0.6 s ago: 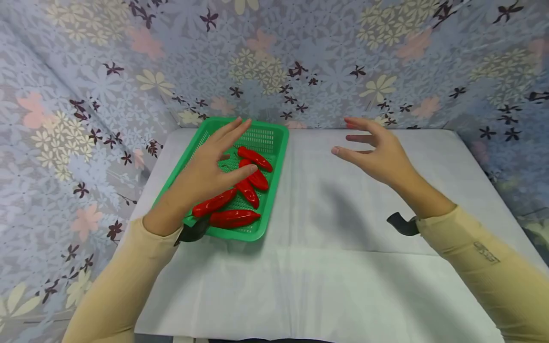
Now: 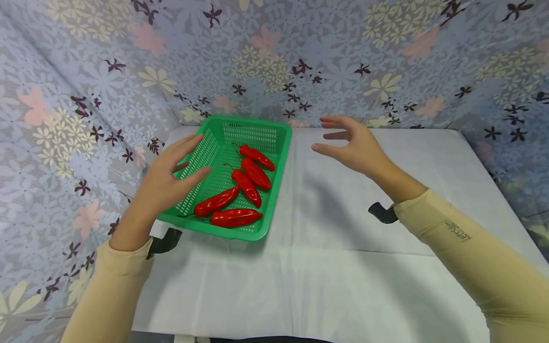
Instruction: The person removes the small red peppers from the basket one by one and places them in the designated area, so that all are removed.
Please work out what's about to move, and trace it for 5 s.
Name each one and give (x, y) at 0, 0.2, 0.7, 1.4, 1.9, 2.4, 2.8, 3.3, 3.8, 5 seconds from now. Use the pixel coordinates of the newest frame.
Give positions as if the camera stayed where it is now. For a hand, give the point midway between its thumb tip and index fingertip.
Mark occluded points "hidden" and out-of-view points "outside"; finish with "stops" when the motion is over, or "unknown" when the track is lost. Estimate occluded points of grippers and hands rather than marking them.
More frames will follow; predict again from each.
red pepper: (257, 157) (257, 157) (257, 157) (257, 157) (257, 157) (257, 157) (251, 154) (241, 156) (233, 149) (281, 116)
left hand: (214, 153) (199, 161) (180, 175) (177, 184) stops
right hand: (322, 132) (310, 132) (278, 130) (255, 139) (257, 143) (259, 148) (258, 153) (251, 155) (245, 147) (297, 119)

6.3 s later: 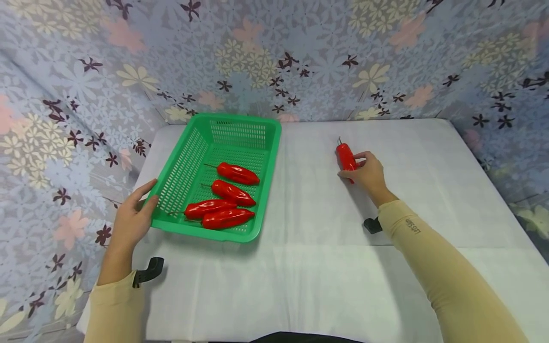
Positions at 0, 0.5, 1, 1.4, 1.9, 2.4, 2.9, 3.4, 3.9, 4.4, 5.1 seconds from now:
red pepper: (238, 173) (238, 173) (238, 173) (238, 173) (238, 173) (238, 173) (238, 173) (231, 173) (218, 171) (205, 152) (265, 121)
right hand: (355, 164) (358, 152) (362, 110) (325, 104) (251, 113) (215, 131) (215, 142) (227, 159) (221, 161) (209, 144) (269, 111)

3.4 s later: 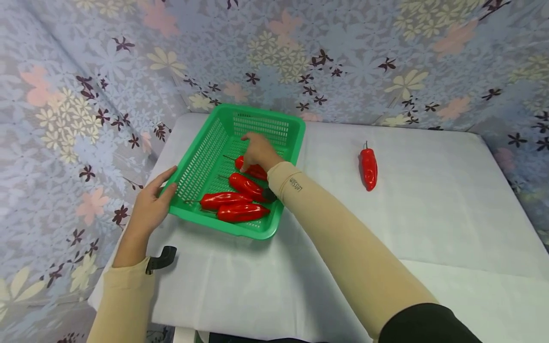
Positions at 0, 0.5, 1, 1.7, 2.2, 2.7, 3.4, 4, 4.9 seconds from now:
red pepper: (253, 169) (241, 166) (232, 145) (296, 120) (405, 124) (404, 159) (401, 175) stops
right hand: (249, 154) (242, 155) (234, 137) (299, 109) (402, 110) (407, 148) (418, 139) (433, 100) (286, 119)

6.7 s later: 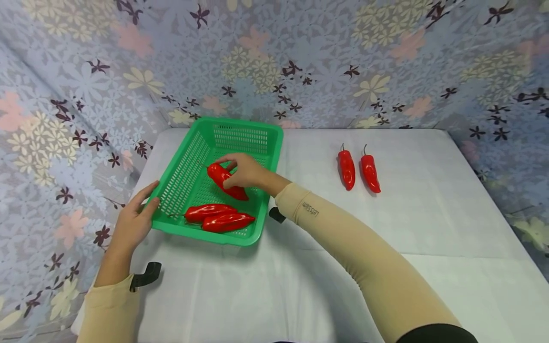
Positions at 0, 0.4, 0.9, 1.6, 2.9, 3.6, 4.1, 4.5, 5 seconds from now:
red pepper: (226, 181) (238, 165) (280, 140) (374, 136) (394, 172) stops
right hand: (229, 175) (240, 156) (285, 130) (380, 123) (399, 164) (374, 129) (331, 122) (291, 127) (237, 155)

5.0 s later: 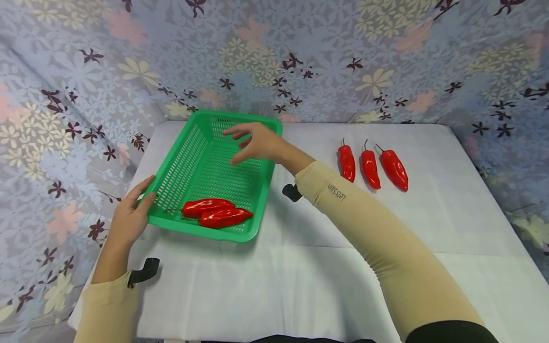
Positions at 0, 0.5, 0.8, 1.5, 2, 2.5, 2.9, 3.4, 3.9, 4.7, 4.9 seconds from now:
red pepper: (225, 218) (225, 218) (225, 218) (222, 218) (220, 212) (225, 212) (214, 190) (234, 155) (310, 138) (416, 158) (421, 168)
right hand: (234, 150) (221, 191) (223, 203) (228, 207) (228, 203) (232, 207) (225, 189) (246, 153) (320, 136) (426, 155) (434, 166)

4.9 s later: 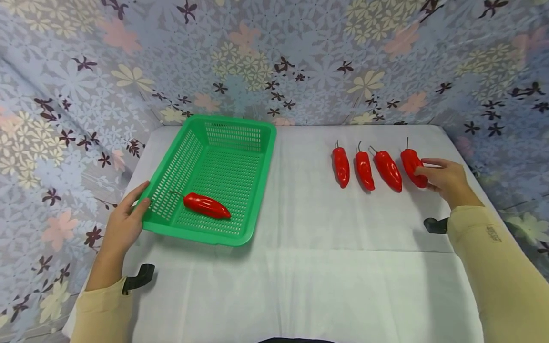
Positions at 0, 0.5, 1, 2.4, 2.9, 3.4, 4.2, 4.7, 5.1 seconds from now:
red pepper: (207, 206) (207, 206) (207, 206) (207, 206) (207, 206) (207, 206) (205, 204) (204, 199) (204, 188)
right hand: (426, 165) (427, 173) (426, 150) (290, 135) (239, 159) (219, 188) (217, 202) (214, 198) (214, 188)

